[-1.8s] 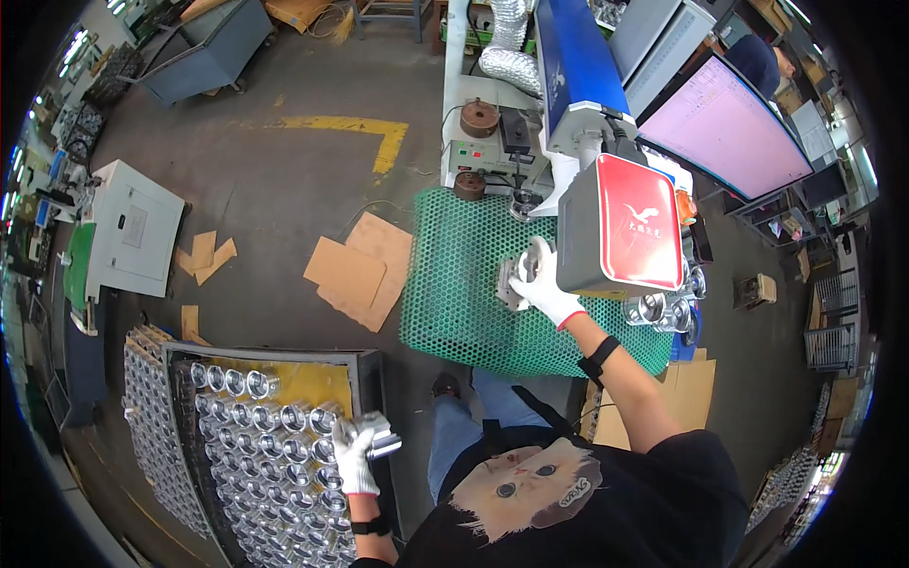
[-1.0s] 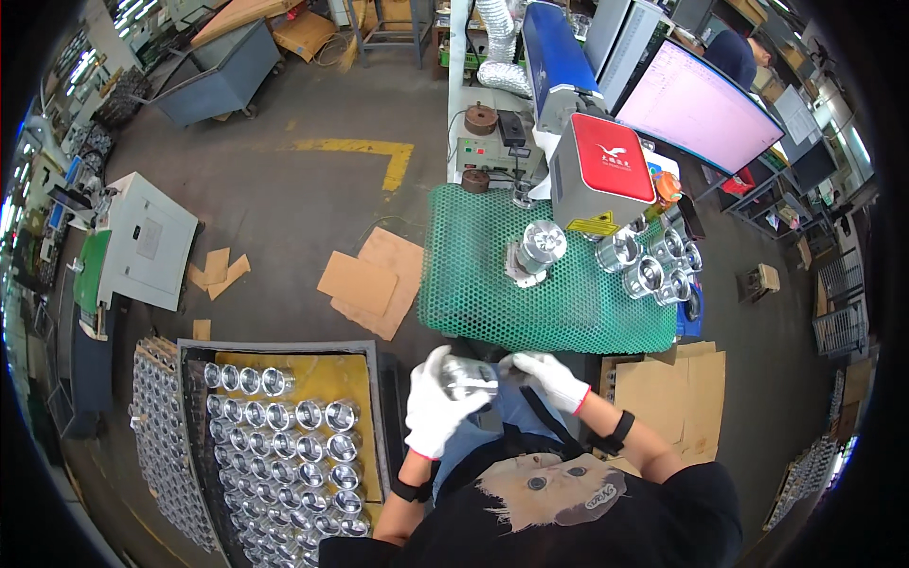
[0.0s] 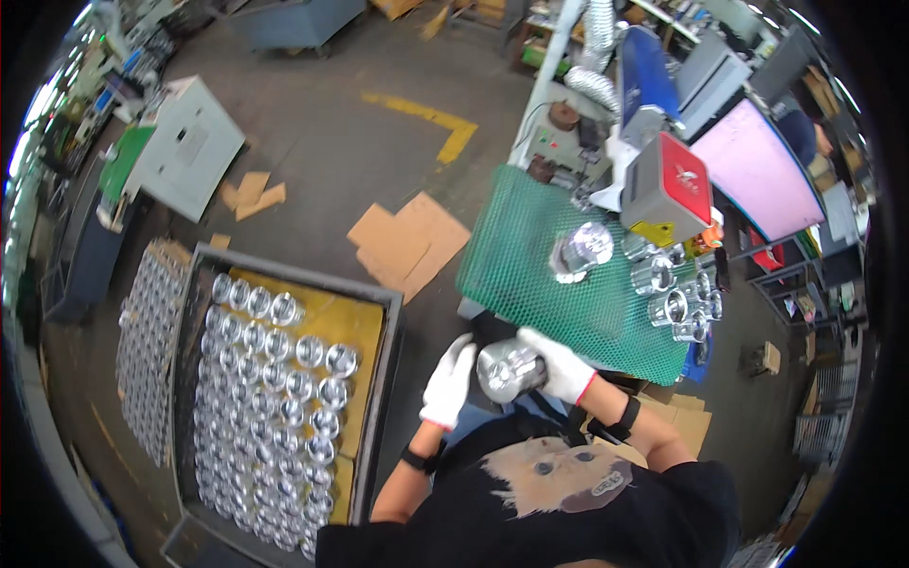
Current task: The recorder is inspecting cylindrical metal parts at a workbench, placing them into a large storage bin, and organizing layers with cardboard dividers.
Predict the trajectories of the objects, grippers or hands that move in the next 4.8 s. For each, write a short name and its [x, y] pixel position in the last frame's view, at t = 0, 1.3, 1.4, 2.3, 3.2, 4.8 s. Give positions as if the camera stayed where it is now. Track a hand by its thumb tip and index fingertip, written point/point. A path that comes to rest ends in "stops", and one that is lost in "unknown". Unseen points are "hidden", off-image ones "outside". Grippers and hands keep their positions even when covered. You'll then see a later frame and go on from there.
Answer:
shiny metal piston: [588, 247] [588, 247] [588, 247] [588, 247] [583, 272] [529, 362]
shiny metal piston: [511, 369] [532, 208] stops
shiny metal piston: [652, 275] [659, 287] [654, 290] [497, 318] [534, 256] [585, 246]
left hand: [469, 350]/[468, 338] [498, 324]/[497, 318] [486, 329]/[486, 322] [460, 308]/[485, 300] [542, 258]/[513, 238] [460, 350]/[470, 339]
right hand: [526, 330]/[511, 344] [645, 294]/[648, 286] [645, 293]/[645, 290] [535, 358]/[526, 281] [603, 268]/[604, 260] [556, 317]/[532, 335]

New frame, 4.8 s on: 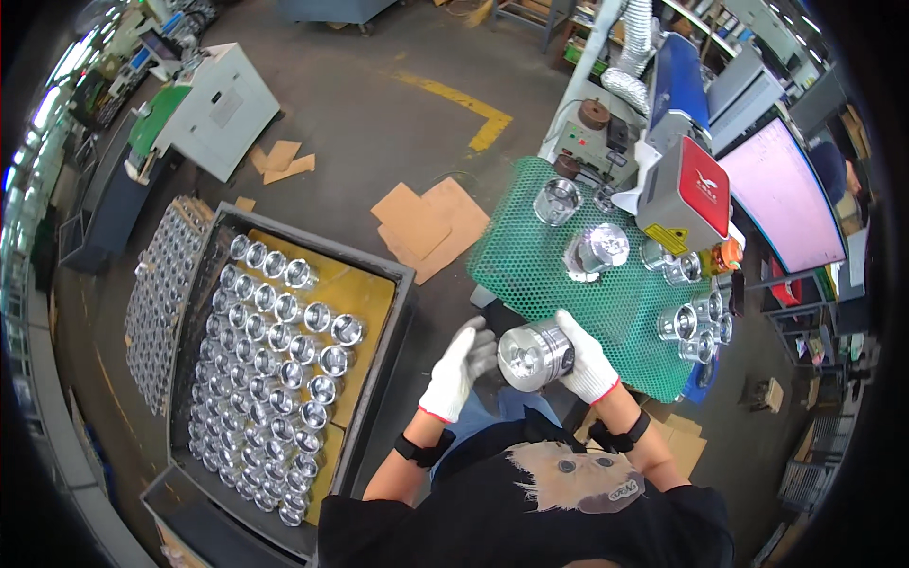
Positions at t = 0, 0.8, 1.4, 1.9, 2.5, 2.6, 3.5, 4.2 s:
shiny metal piston: [534, 355] [403, 391] [388, 379] [399, 398] [407, 350] [405, 333] [378, 300] hidden
shiny metal piston: [557, 202] [557, 202] [557, 204] [365, 335] [325, 326] [320, 312] [351, 281] hidden
left hand: [467, 330]/[479, 322] [364, 369]/[402, 365] [350, 349]/[384, 343] [328, 387]/[351, 368] [322, 356]/[341, 341] [320, 350]/[340, 335] [508, 502]/[518, 495] [519, 492]/[521, 475]
right hand: [565, 311]/[540, 325] [507, 296]/[516, 278] [531, 209]/[546, 208] [366, 340]/[368, 333] [345, 342]/[333, 321] [342, 327]/[328, 310] [364, 292]/[352, 289] [384, 328]/[382, 324]

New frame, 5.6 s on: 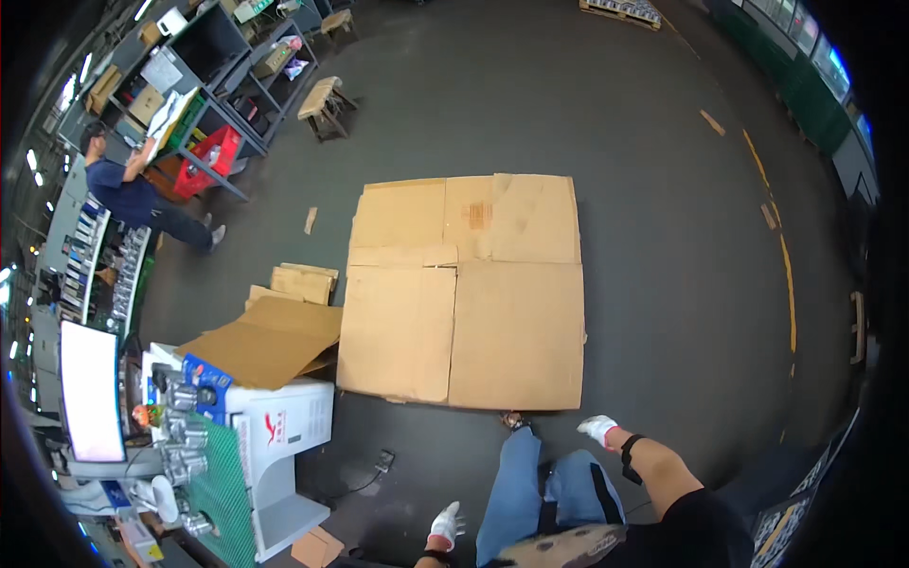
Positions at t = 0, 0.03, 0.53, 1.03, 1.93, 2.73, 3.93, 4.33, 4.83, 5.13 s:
cardboard sheet with slit flap: [399, 322] [399, 322] [399, 322] [407, 324] [382, 372] outside outside outside outside outside
plain cardboard sheet: [517, 334] [517, 334] [513, 327] [517, 324] [542, 355] [473, 418] outside outside outside outside
left hand: [456, 503]/[458, 506] [456, 499]/[459, 502] [442, 432]/[428, 444] [414, 395]/[422, 411] [397, 430]/[396, 423] outside outside outside outside outside
right hand: [579, 428]/[580, 426] [575, 425]/[576, 422] [570, 362]/[579, 360] [588, 365]/[589, 372] [644, 287]/[634, 292] [471, 413]/[453, 402] outside outside unknown

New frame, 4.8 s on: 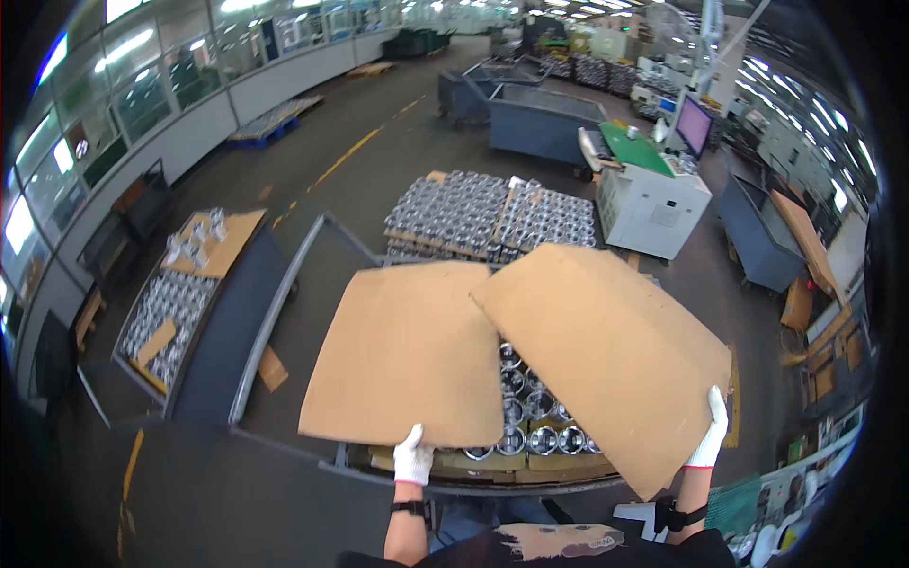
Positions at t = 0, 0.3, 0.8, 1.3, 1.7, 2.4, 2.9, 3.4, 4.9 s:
cardboard sheet with slit flap: [409, 355] [439, 340] [442, 379] [433, 380] [441, 375] stops
plain cardboard sheet: [614, 355] [622, 321] [632, 348] [601, 361] [611, 385] [594, 358] [570, 380] [578, 387] [573, 392]
left hand: [419, 427]/[417, 416] [465, 422]/[457, 415] [458, 441]/[451, 442] [451, 448]/[453, 449] [448, 447]/[455, 455] [477, 422]/[470, 427] [512, 437]/[490, 434] [528, 448]/[509, 443] [500, 467]/[504, 467]
right hand: [716, 391]/[703, 378] [723, 351]/[704, 343] [721, 348]/[703, 347] [694, 354]/[679, 353] [699, 373]/[689, 372] [663, 374]/[658, 375] [630, 433]/[637, 433] [641, 451]/[650, 456] [646, 452]/[653, 455]

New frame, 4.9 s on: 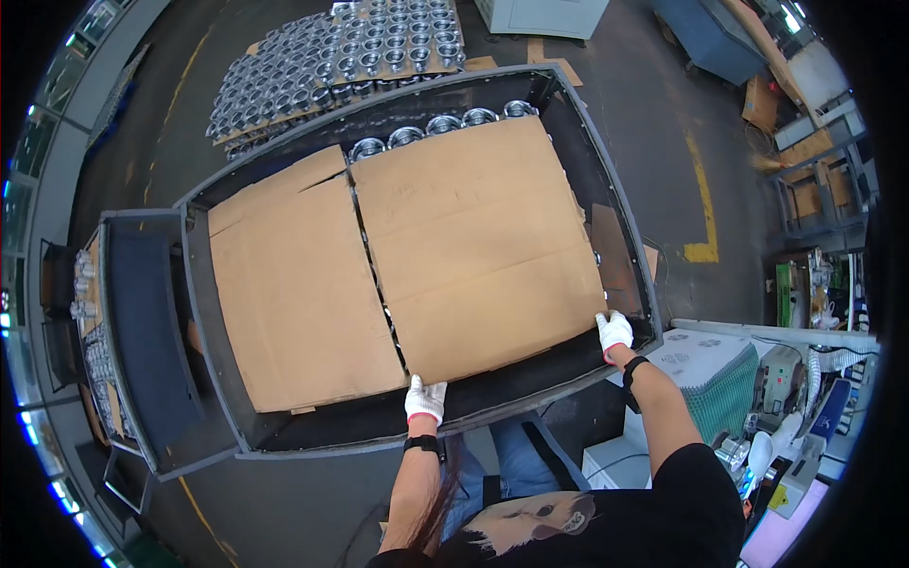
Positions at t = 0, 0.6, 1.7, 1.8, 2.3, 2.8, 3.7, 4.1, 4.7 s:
plain cardboard sheet: [474, 248] [473, 247] [473, 248] [474, 247] [475, 246] [477, 249] [476, 249] [472, 255] outside
left hand: [412, 374]/[420, 369] [410, 373]/[420, 369] [398, 369]/[407, 373] [399, 368]/[409, 372] [401, 370]/[406, 375] [405, 372]/[408, 378] [402, 369]/[412, 375] [398, 371]/[407, 375] [372, 473]/[369, 460]
right hand: [599, 313]/[611, 311] [599, 312]/[610, 311] [568, 314]/[552, 335] [568, 314]/[553, 333] [570, 315]/[559, 326] [571, 314]/[561, 329] [571, 309]/[560, 329] [519, 344]/[527, 354] [445, 418]/[447, 393]

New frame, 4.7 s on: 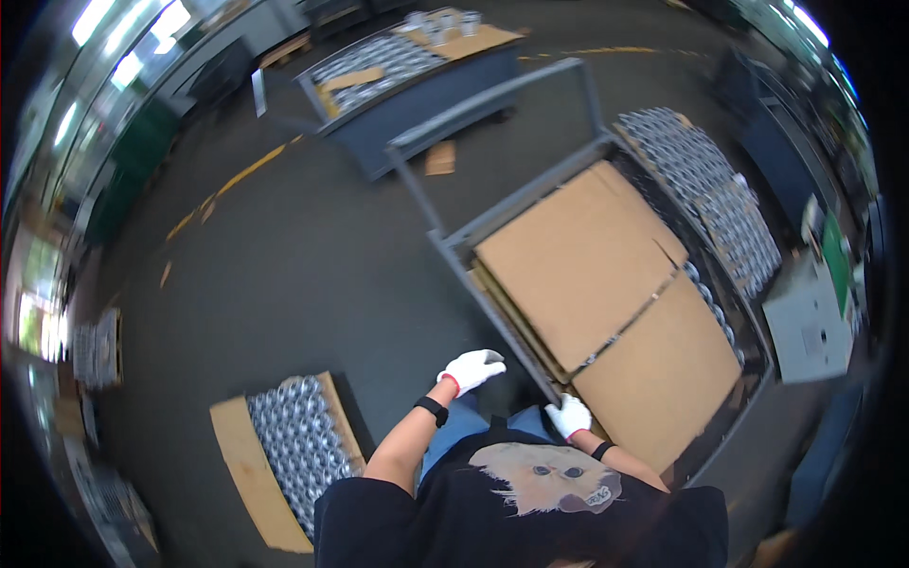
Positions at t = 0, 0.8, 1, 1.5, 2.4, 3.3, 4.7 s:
cardboard sheet with red stamp: [256, 476] [256, 476] [256, 476] [256, 476] [256, 476] [252, 475] [162, 379]
left hand: [501, 369]/[496, 362] [375, 425]/[381, 430] [337, 391]/[349, 397] [353, 364]/[360, 369] [236, 362]/[244, 362] [211, 344]/[216, 338] [139, 322]/[152, 331]
right hand: [547, 408]/[563, 401] [399, 290]/[410, 287] [356, 270]/[365, 268] [258, 286]/[261, 282] [194, 316]/[197, 311] [222, 438]/[223, 440] [158, 417]/[169, 420]

